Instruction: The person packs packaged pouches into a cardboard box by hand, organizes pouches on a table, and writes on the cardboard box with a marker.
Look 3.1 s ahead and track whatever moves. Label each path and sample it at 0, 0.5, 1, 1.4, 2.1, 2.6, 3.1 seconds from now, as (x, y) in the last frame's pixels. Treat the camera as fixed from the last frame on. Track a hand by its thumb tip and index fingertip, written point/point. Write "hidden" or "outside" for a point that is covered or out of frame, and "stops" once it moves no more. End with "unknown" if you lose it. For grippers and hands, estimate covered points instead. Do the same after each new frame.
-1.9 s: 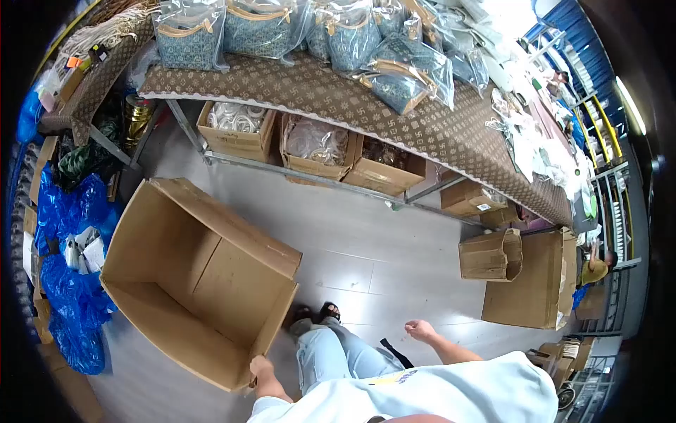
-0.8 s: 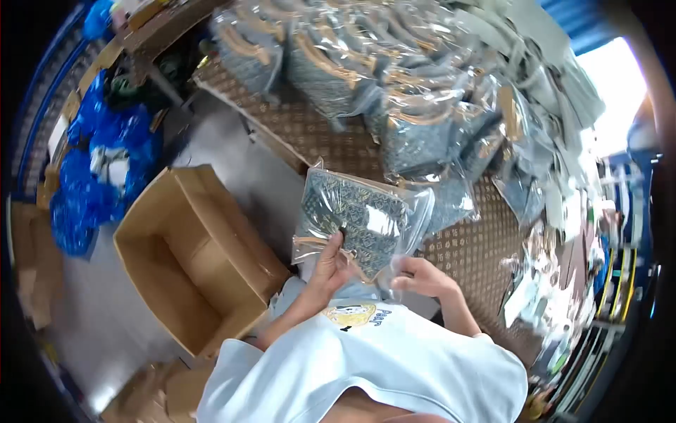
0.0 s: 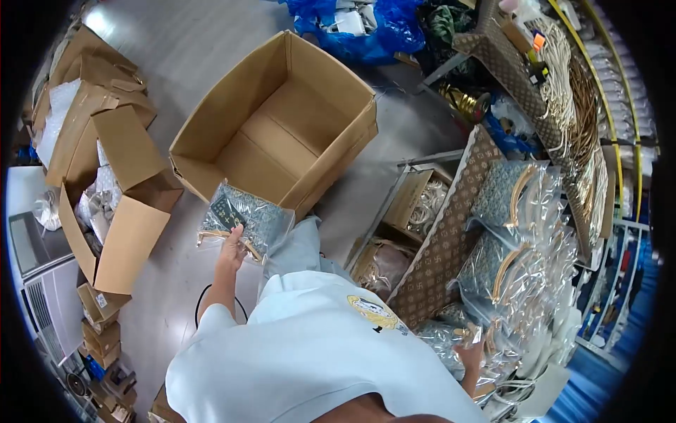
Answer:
blue patterned pouch in plastic: (246, 220) (245, 193) (259, 179) (252, 186) (259, 196) (260, 196) (263, 202)
blue patterned pouch in plastic: (462, 326) (467, 279) (327, 96) (266, 144) (242, 158) stops
blue patterned pouch in plastic: hidden hidden (325, 51) (270, 115) (284, 147) (271, 112) (275, 111)
left hand: (241, 226)/(243, 226) (242, 197)/(245, 200) (261, 188)/(263, 194) (255, 191)/(254, 197) (257, 197)/(260, 205) (256, 196)/(261, 205) (258, 201)/(264, 213)
right hand: (455, 346)/(479, 330) (477, 303)/(485, 291) (356, 79)/(353, 81) (269, 133)/(278, 131) (288, 145)/(295, 145) (276, 123)/(277, 105) (285, 120)/(282, 110)

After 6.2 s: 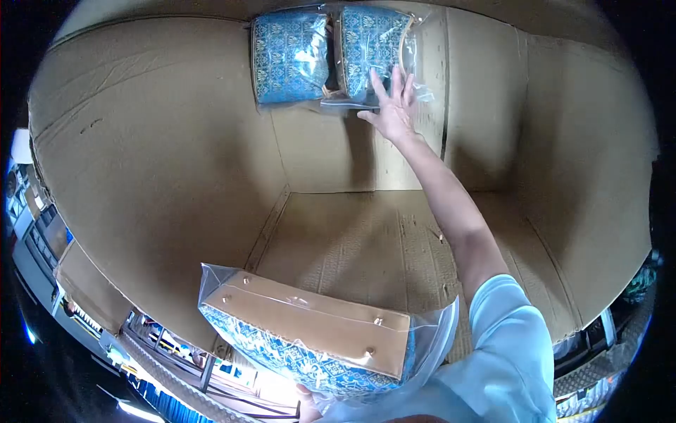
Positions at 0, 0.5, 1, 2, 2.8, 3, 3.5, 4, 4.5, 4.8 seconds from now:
blue patterned pouch in plastic: hidden (330, 338) (505, 37) (448, 48) stops
blue patterned pouch in plastic: hidden hidden hidden hidden outside outside outside outside (466, 419) outside
right hand: (360, 106)/(371, 64) (387, 244)/(335, 174) (497, 76)/(535, 46) (434, 177)/(455, 134) outside outside outside outside outside outside

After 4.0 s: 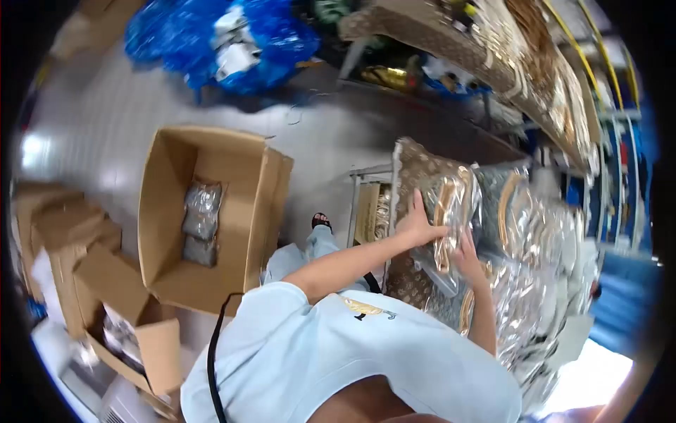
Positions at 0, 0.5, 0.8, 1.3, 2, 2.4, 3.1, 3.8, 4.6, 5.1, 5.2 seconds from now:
blue patterned pouch in plastic: (446, 217) (370, 218) (273, 249) (216, 273) (230, 260) (216, 220) (206, 162) stops
blue patterned pouch in plastic: (499, 209) (444, 199) (286, 198) (196, 178) (198, 177) (172, 192) (172, 192) hidden hidden hidden hidden
blue patterned pouch in plastic: hidden hidden hidden hidden hidden hidden hidden (478, 202) (419, 204) (299, 238) (277, 248)
blue patterned pouch in plastic: hidden hidden hidden hidden hidden hidden hidden hidden (521, 223) (500, 209) (500, 201)
left hand: (443, 232)/(413, 189) (366, 223)/(360, 211) (271, 264)/(268, 251) (222, 279)/(220, 281) (232, 267)/(239, 275) (227, 242)/(220, 252) (242, 250)/(237, 245) (226, 238)/(226, 233) (415, 198)/(418, 205) (299, 237)/(297, 238) (278, 249)/(276, 250)
right hand: (451, 253)/(461, 227) (439, 233)/(449, 208) (313, 218)/(315, 195) (206, 171)/(208, 166) (207, 194)/(213, 177) (210, 205)/(215, 200) (213, 181)/(206, 170) (382, 197)/(394, 175) (404, 225)/(410, 214) (493, 230)/(504, 222) (498, 220)/(505, 216)

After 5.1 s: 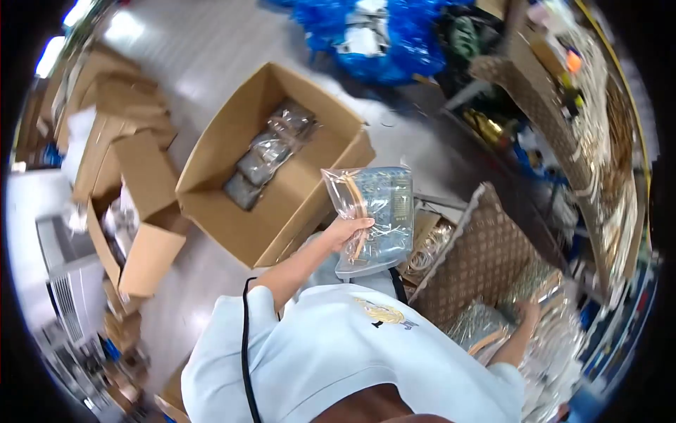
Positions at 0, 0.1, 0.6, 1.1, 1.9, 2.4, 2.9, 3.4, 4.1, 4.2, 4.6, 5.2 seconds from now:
blue patterned pouch in plastic: (373, 220) (347, 219) (189, 213) (240, 226) (247, 194) (249, 170) (257, 164) stops
blue patterned pouch in plastic: (531, 288) (534, 281) (315, 148) (262, 147) (275, 138) stops
blue patterned pouch in plastic: (477, 330) (477, 330) (477, 330) (477, 330) (477, 330) (477, 330) (477, 330) (477, 330) (399, 271) (343, 250) (259, 215) (232, 191)
left hand: (371, 221)/(367, 220) (344, 221)/(341, 221) (189, 226)/(193, 226) (238, 233)/(242, 235) (240, 235)/(234, 235) (251, 251)/(243, 244) (258, 235)/(254, 229) (299, 221)/(303, 212) (379, 244)/(387, 226) (329, 222)/(345, 216) (241, 232)/(247, 228) (248, 252)/(242, 246)
right hand: (517, 303)/(529, 301) (525, 297)/(532, 297) (324, 164)/(330, 156) (269, 159)/(262, 143) (240, 182)/(247, 176) (257, 184)/(243, 175) (287, 197)/(279, 179) (497, 306)/(530, 303) (405, 303)/(403, 290) (356, 282)/(365, 247) (266, 227)/(270, 222) (239, 200)/(246, 182)

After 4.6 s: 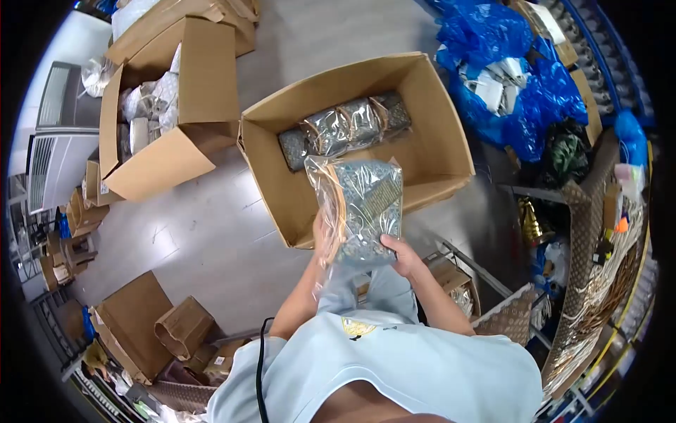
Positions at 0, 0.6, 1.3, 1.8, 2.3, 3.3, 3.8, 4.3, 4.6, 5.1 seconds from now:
blue patterned pouch in plastic: (359, 209) (292, 144) stops
blue patterned pouch in plastic: hidden hidden hidden (471, 400) (472, 378) (375, 190) (270, 224) (291, 239) (301, 245) (309, 195)
blue patterned pouch in plastic: hidden hidden hidden hidden (476, 422) (483, 377) (435, 186) (312, 188) stops
left hand: (330, 216)/(333, 213) (296, 226)/(292, 216) (313, 222)/(313, 214) (386, 217)/(390, 209) (468, 376)/(498, 384) (360, 218)/(359, 209) (272, 239)/(272, 236) (298, 248)/(296, 248) (302, 249)/(299, 253) (317, 205)/(316, 205)
right hand: (382, 236)/(374, 227) (297, 158)/(312, 145) (370, 193)/(378, 173) (479, 392)/(492, 406) (471, 383)/(473, 381) (489, 380)/(492, 381) (449, 193)/(452, 190) (317, 180)/(320, 180) (315, 183)/(318, 185) (328, 190)/(333, 170)

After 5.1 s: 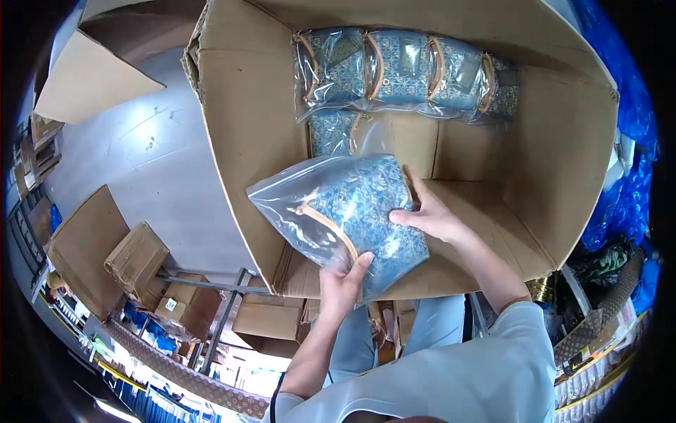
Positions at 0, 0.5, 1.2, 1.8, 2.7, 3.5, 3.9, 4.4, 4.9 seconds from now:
blue patterned pouch in plastic: (354, 220) (385, 156) (394, 142) (417, 151) hidden hidden hidden hidden hidden
blue patterned pouch in plastic: hidden hidden hidden hidden outside (310, 417) (297, 404) (284, 390) (284, 390)
blue patterned pouch in plastic: hidden hidden hidden hidden outside outside outside (247, 414) (242, 404)
blue patterned pouch in plastic: hidden hidden hidden hidden (253, 418) (253, 418) (253, 418) (253, 418) (230, 410)
left hand: (367, 254)/(360, 241) (394, 265)/(391, 242) (371, 278)/(376, 265) (375, 272)/(371, 266) (399, 413)/(409, 403) outside outside outside/(252, 421) (268, 412)/(277, 410)
right hand: (394, 222)/(411, 171) (405, 156)/(402, 154) (375, 155)/(387, 139) (416, 201)/(431, 180) outside outside outside outside (216, 406)/(220, 407)

